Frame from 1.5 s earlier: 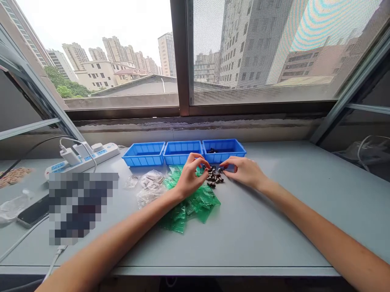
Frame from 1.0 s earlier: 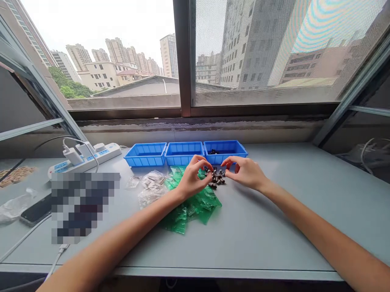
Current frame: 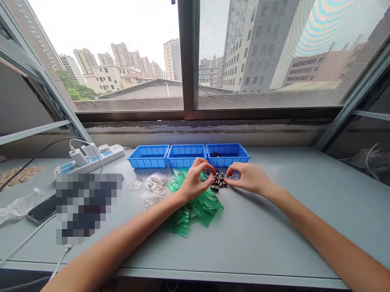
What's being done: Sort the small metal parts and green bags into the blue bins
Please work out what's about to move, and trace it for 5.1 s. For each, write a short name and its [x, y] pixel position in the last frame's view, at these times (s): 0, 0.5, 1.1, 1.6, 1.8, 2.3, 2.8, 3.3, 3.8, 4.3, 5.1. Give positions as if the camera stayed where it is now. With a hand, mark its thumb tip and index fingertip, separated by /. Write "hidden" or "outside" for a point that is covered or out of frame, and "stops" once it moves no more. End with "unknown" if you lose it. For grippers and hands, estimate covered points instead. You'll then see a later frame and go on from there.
small black metal fitting: [225, 178] [218, 172] [216, 171] [215, 171] [216, 170] [222, 160] [236, 155] hidden hidden hidden hidden
left hand: [211, 174]/[215, 174] [217, 173]/[215, 177] [216, 171]/[216, 174] [217, 175]/[216, 175] [217, 174]/[215, 174] [214, 168]/[212, 166] [215, 171]/[214, 171] [214, 170]/[213, 170] [214, 170]/[214, 171] [220, 177]/[215, 177] [218, 174]/[216, 172]
right hand: [226, 179]/[229, 179] [217, 171]/[223, 173] [217, 174]/[217, 171] [215, 175]/[213, 170] [216, 171]/[214, 168] [222, 159]/[218, 163] [233, 152]/[233, 156] [225, 172]/[221, 170] [225, 174]/[224, 176] [220, 172]/[218, 169] [218, 172]/[215, 168]

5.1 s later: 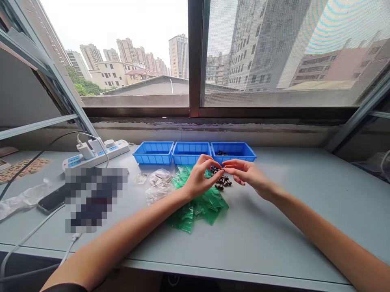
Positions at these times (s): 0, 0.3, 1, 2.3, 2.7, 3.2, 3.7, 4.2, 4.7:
small black metal fitting: hidden hidden hidden hidden hidden [225, 179] [227, 181] [227, 181] [223, 170]
left hand: [223, 172]/[222, 170] [222, 171]/[221, 171] [222, 169]/[220, 168] [218, 168]/[218, 169] [216, 168]/[216, 170] [215, 167]/[215, 170] [215, 168]/[216, 170] [215, 169]/[216, 170] [221, 170]/[219, 179]
right hand: [224, 169]/[220, 166] [222, 171]/[218, 167] [227, 162]/[222, 162] [224, 183]/[222, 178] [223, 182]/[220, 177] [227, 183]/[222, 178] [234, 186]/[220, 179] [232, 181]/[224, 176] [223, 172]/[218, 160]

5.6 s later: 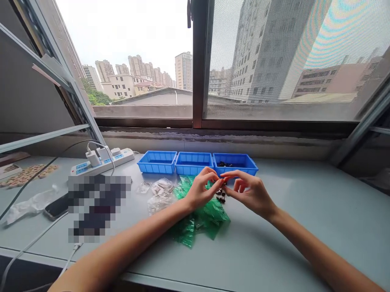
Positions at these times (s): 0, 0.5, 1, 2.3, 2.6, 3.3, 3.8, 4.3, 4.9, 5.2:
small black metal fitting: hidden hidden hidden [230, 188] [223, 178] [214, 182] [212, 183] [211, 179] [212, 182] [229, 167]
left hand: [223, 181]/[221, 188] [220, 180]/[221, 191] [223, 179]/[222, 193] [218, 180]/[218, 194] [217, 176]/[218, 185] [216, 187]/[210, 187] [217, 187]/[210, 187] [209, 181]/[209, 179] [212, 182]/[208, 182] [211, 182]/[211, 182]
right hand: [221, 187]/[219, 179] [221, 187]/[216, 183] [222, 181]/[218, 179] [232, 189]/[229, 188] [225, 177]/[225, 182] [213, 178]/[211, 184] [211, 178]/[211, 180] [211, 175]/[211, 180] [212, 177]/[207, 184] [229, 163]/[226, 171]

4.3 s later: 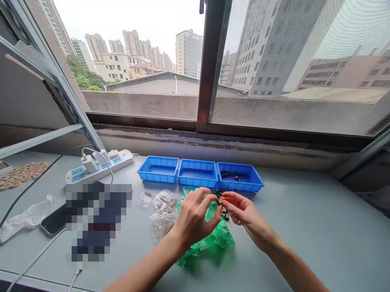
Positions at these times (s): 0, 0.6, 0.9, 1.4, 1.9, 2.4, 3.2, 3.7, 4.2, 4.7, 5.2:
small black metal fitting: [220, 201] [220, 203] [237, 184] hidden hidden hidden hidden hidden hidden hidden hidden
small black metal fitting: hidden hidden hidden hidden hidden [236, 204] [221, 201] [230, 191] [222, 193] [220, 198] [221, 197]
left hand: [218, 204]/[217, 202] [220, 205]/[216, 202] [219, 204]/[218, 202] [221, 209]/[221, 208] [228, 204]/[225, 205] [222, 212]/[217, 215] [224, 210]/[214, 205] [223, 204]/[216, 201] [222, 201]/[216, 193] [223, 203]/[216, 199] [221, 201]/[219, 199]
right hand: [221, 200]/[218, 198] [221, 200]/[213, 202] [239, 183]/[232, 185] [243, 181]/[241, 182] [231, 209]/[227, 200] [238, 207]/[235, 207] [223, 200]/[219, 202] [232, 189]/[226, 192] [227, 194]/[223, 192] [222, 197]/[220, 193] [223, 197]/[221, 194]

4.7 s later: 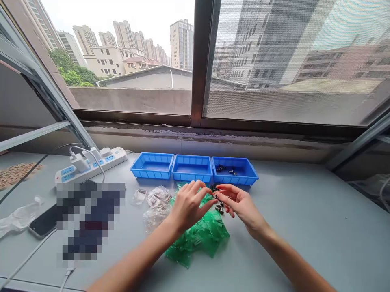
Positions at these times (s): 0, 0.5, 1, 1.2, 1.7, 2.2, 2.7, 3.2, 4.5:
small black metal fitting: [214, 193] [215, 192] [216, 190] [216, 191] [214, 196] [214, 194] [233, 178] hidden hidden
left hand: [216, 198]/[210, 194] [214, 197]/[213, 194] [213, 196]/[213, 197] [216, 199]/[212, 197] [216, 199]/[210, 199] [213, 196]/[213, 195] [203, 189]/[204, 188] [200, 184]/[201, 184] [200, 186]/[201, 188]
right hand: [215, 192]/[214, 189] [216, 192]/[214, 190] [217, 191]/[214, 188] [217, 190]/[213, 189] [216, 193]/[212, 191] [215, 194]/[212, 193] [234, 175]/[228, 177] [240, 171]/[239, 173] [238, 175]/[237, 175]

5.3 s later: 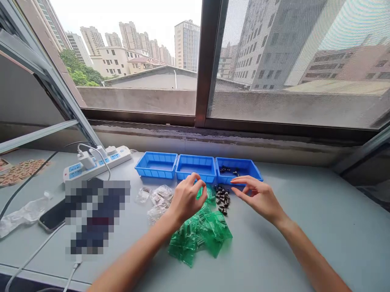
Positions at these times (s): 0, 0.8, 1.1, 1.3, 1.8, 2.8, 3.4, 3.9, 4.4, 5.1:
small black metal fitting: hidden hidden hidden hidden hidden [230, 198] [231, 195] [218, 193] [219, 194] [216, 192]
left hand: [203, 187]/[205, 190] [206, 189]/[206, 192] [206, 191]/[207, 193] [206, 191]/[207, 193] [205, 189]/[206, 192] [207, 191]/[207, 194] [208, 193]/[208, 195] [217, 195]/[211, 190] [220, 199]/[214, 193] [216, 195]/[214, 193]
right hand: [231, 190]/[230, 186] [227, 202]/[224, 199] [227, 202]/[225, 200] [227, 201]/[225, 200] [228, 199]/[225, 198] [232, 196]/[232, 200] [232, 192]/[232, 196] [220, 193]/[218, 193] [220, 194]/[217, 189] [216, 198]/[214, 192]

